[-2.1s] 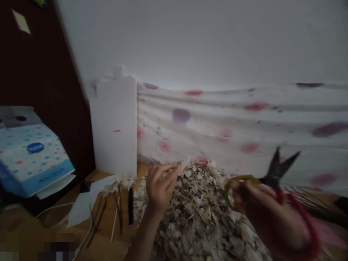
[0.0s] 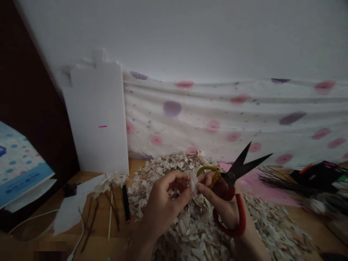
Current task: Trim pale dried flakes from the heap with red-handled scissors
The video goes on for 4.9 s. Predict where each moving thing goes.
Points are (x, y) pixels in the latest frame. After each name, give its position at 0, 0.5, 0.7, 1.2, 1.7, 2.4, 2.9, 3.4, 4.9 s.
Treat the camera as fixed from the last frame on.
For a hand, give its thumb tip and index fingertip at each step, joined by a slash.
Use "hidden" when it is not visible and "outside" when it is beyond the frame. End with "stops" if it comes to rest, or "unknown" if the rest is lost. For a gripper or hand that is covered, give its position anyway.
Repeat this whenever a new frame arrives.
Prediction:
scissors with red and yellow handles: (229, 178) (223, 183) (221, 186) (222, 186) (223, 182) (223, 182) (227, 180) (229, 179) (230, 176)
left hand: (192, 188)/(192, 182) (187, 183)/(188, 173) (185, 183)/(186, 173) (187, 181)/(186, 173) (190, 179)/(187, 188) (191, 178)/(187, 189) (193, 177)/(191, 188) (195, 181)/(192, 188) (196, 178)/(193, 186)
right hand: (197, 183)/(206, 188) (192, 191)/(207, 195) (192, 189)/(204, 193) (196, 184)/(204, 192) (195, 182)/(203, 189) (195, 181)/(204, 189) (197, 180)/(205, 188) (198, 179)/(206, 186) (200, 176)/(209, 184)

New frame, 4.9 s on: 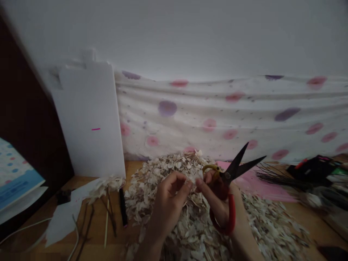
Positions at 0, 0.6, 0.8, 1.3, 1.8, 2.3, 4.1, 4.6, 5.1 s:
scissors with red and yellow handles: (227, 176) (228, 176) (230, 177) (235, 177) (227, 174) (224, 176) (225, 170) stops
pale translucent dried flake: (194, 181) (194, 179) (193, 178) (194, 175) (191, 177) (190, 174) (195, 180) (198, 183) (196, 184)
left hand: (192, 180)/(190, 188) (194, 180)/(192, 184) (194, 179)/(192, 182) (194, 179)/(194, 181) (192, 177)/(191, 182) (193, 175)/(192, 181) (201, 186)/(190, 174) unknown
right hand: (197, 177)/(206, 185) (197, 176)/(207, 183) (198, 176)/(207, 184) (198, 177)/(209, 182) (197, 176)/(206, 182) (194, 176)/(204, 183) (196, 176)/(210, 184) stops

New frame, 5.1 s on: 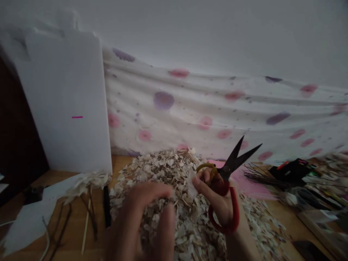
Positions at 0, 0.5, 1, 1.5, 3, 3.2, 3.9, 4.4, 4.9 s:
scissors with red and yellow handles: (225, 173) (212, 175) (174, 192) (172, 198) (171, 191) (172, 192) (173, 191) (189, 178) (203, 180)
pale translucent dried flake: (192, 187) (177, 190) (157, 179) (159, 181) (155, 178) (154, 177) (156, 179) (158, 184) (177, 186)
left hand: (163, 205)/(160, 190) (176, 174)/(176, 181) (153, 163)/(152, 173) (157, 165)/(155, 176) (153, 163)/(154, 171) (153, 163)/(154, 171) (157, 167)/(158, 176) (161, 167)/(162, 175) (175, 172)/(175, 184)
right hand: (193, 177)/(206, 184) (189, 186)/(190, 188) (173, 231)/(169, 200) (163, 234)/(169, 206) (151, 212)/(176, 208) (157, 212)/(174, 210) (164, 213)/(177, 211) (196, 203)/(175, 188) (173, 189)/(189, 194)

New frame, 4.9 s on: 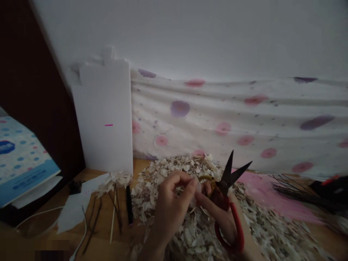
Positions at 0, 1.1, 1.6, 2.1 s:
scissors with red and yellow handles: (223, 187) (228, 182) (196, 196) (196, 198)
pale translucent dried flake: (196, 190) (200, 193) (181, 171) (185, 174)
left hand: (195, 177)/(195, 188) (198, 187)/(192, 192) (175, 167)/(175, 171) (184, 172)/(181, 178)
right hand: (194, 192)/(208, 199) (210, 186)/(207, 194) (187, 222)/(182, 195) (204, 242)/(182, 197)

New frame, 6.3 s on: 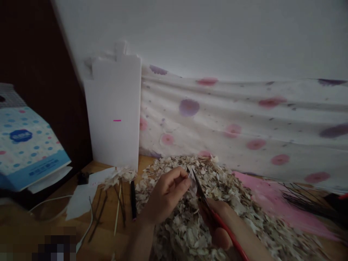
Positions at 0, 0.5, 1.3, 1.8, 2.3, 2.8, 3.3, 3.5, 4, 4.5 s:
scissors with red and yellow handles: (202, 196) (203, 196) (224, 193) (248, 187) (248, 187) (246, 187) (248, 187) (249, 189) (249, 189) (255, 188)
pale translucent dried flake: (192, 181) (192, 184) (191, 184) (206, 187) stops
left hand: (191, 179)/(192, 188) (191, 178)/(190, 189) (189, 176)/(189, 187) (202, 184)/(202, 191) (207, 182)/(206, 188) (206, 179)/(202, 187) (206, 179)/(207, 190) (206, 180)/(208, 193) (203, 180)/(202, 188) (197, 174)/(195, 182)
right hand: (200, 215)/(205, 226) (201, 223)/(210, 229) (249, 224)/(218, 219) (209, 191)/(226, 200) (210, 191)/(228, 202) (210, 191)/(226, 202) (210, 190)/(225, 204) (211, 192)/(229, 206) (211, 194)/(224, 206) (214, 194)/(232, 207)

